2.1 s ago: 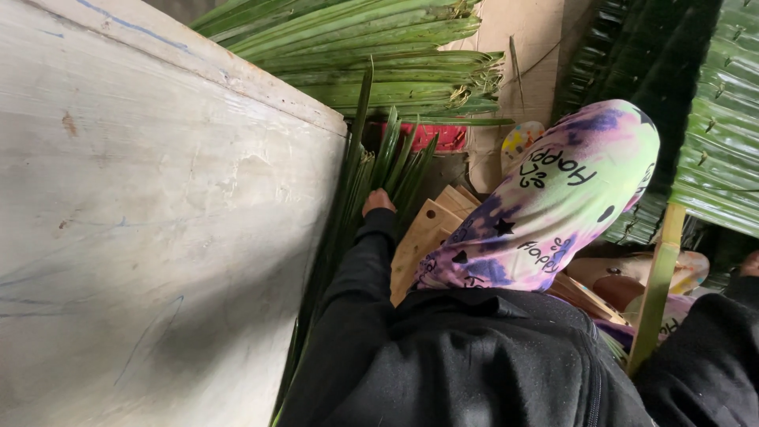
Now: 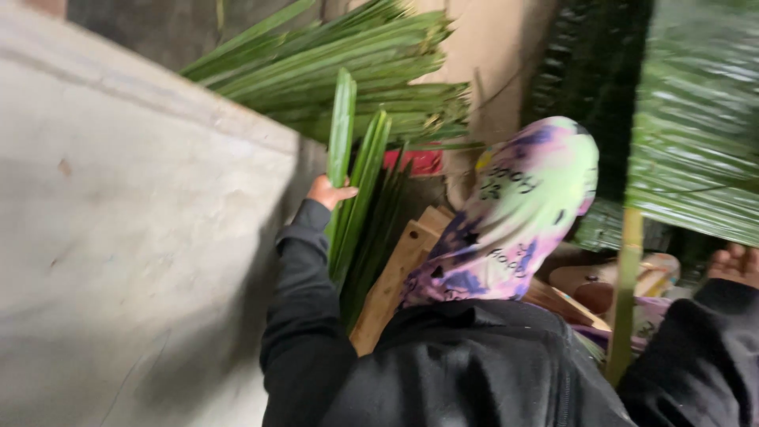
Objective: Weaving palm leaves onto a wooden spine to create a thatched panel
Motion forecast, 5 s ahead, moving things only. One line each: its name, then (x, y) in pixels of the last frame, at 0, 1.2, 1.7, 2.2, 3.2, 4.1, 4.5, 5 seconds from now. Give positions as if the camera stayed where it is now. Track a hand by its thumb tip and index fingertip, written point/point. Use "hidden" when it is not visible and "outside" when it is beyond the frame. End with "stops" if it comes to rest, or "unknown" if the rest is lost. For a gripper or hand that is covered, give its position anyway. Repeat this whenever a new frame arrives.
long green palm leaflets: (353, 190) (369, 191) (374, 206) (372, 204) (623, 117) (607, 217) (591, 234) (597, 226)
thatched palm panel on a wooden spine: (702, 119) outside outside outside outside outside outside outside
left hand: (353, 192)/(346, 188) (378, 194)/(365, 185) (393, 223)/(385, 212) (392, 234)/(382, 222) (718, 177)/(706, 181) (659, 233)/(634, 198) (634, 227)/(605, 214) (585, 241)/(599, 212)
right hand: outside/(758, 245) (605, 292)/(604, 295) (602, 283)/(583, 282) (599, 273)/(585, 274) (631, 254)/(650, 251) (660, 238)/(645, 263) (647, 239)/(655, 240) (641, 243)/(640, 259)

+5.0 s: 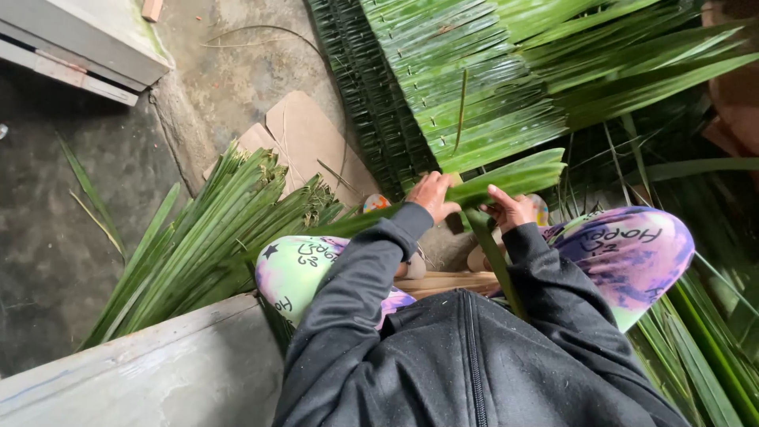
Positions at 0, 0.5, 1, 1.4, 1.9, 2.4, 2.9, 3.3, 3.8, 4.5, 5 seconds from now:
long green palm leaflets: (457, 196) (439, 195) (446, 192) (447, 191) (450, 200) (446, 200) (445, 197) (449, 196) stops
left hand: (459, 211)/(450, 185) (444, 178)/(436, 166) (454, 178)/(448, 167) (455, 177)/(449, 166) (456, 186)/(452, 174) (439, 195)/(436, 183) stops
right hand: (488, 187)/(500, 195) (498, 191)/(512, 191) (484, 190)/(499, 190) (484, 188)/(497, 189) (490, 181)/(503, 185) (520, 166)/(534, 177) (478, 186)/(493, 196) (482, 181)/(498, 190) (486, 179)/(499, 190) (489, 178)/(503, 191) (483, 178)/(497, 191)

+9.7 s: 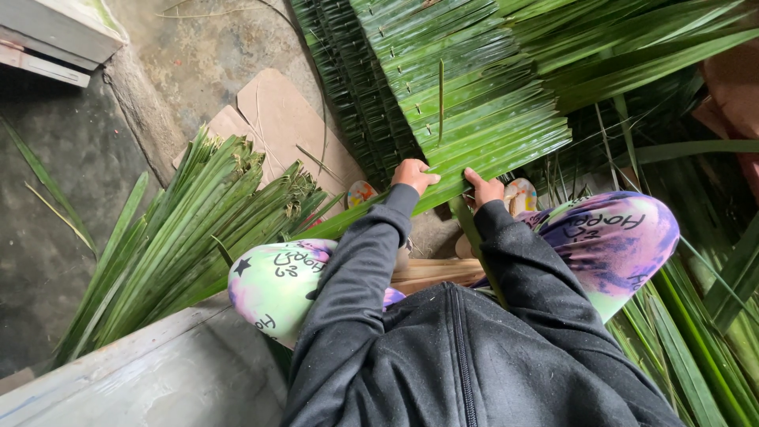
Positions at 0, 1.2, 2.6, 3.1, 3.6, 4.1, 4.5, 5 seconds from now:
long green palm leaflets: (444, 185) (443, 186) (477, 166) (507, 152) (505, 153) (505, 153) (513, 165) (508, 162)
thatched palm panel on a wooden spine: (476, 69) (476, 69) (476, 69) (476, 69) (476, 69) (476, 69) (443, 54) (449, 62)
left hand: (437, 179)/(427, 170) (436, 180)/(428, 174) (457, 168)/(437, 170) (451, 164)/(435, 162) (450, 165)/(424, 164) (428, 160)/(430, 165) (412, 142)/(419, 152) (423, 145)/(423, 152)
right hand: (466, 166)/(476, 174) (464, 169)/(474, 173) (464, 171)/(473, 181) (488, 146)/(497, 156) (489, 140)/(505, 157) (500, 142)/(517, 162) (506, 151)/(519, 172) (510, 150)/(521, 170)

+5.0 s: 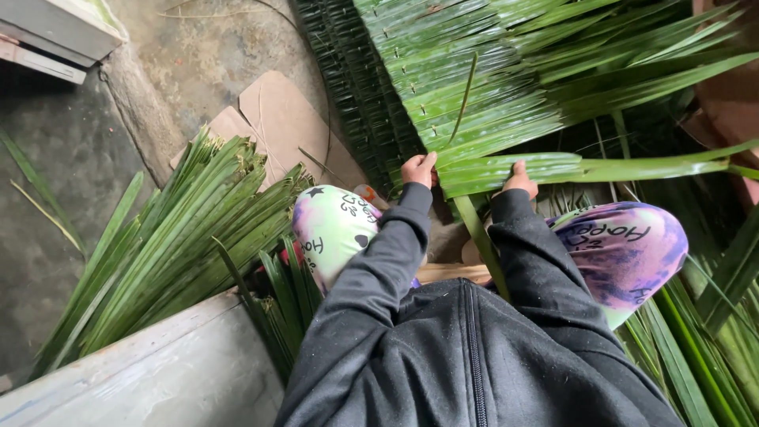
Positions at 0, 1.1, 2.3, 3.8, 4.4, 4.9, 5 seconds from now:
long green palm leaflets: (519, 170) (501, 154) (502, 156) (503, 166) (513, 171) (513, 164) (513, 163)
thatched palm panel on a wooden spine: (480, 71) (481, 77) (476, 80) (483, 84) (456, 83) (444, 74) (443, 71)
thin stitching strip: (466, 95) (466, 95) (451, 101) (435, 154) (452, 174) (449, 161) (448, 159)
left hand: (434, 152)/(434, 158) (455, 155)/(438, 152) (444, 136)/(472, 120) (446, 164)/(441, 160) (448, 167)/(453, 159) (446, 159)/(443, 155) (445, 158)/(442, 155)
right hand: (522, 158)/(531, 178) (499, 128)/(517, 154) (458, 154)/(468, 167) (458, 160)/(471, 174) (464, 163)/(474, 174) (469, 158)/(469, 168) (469, 158)/(470, 167)

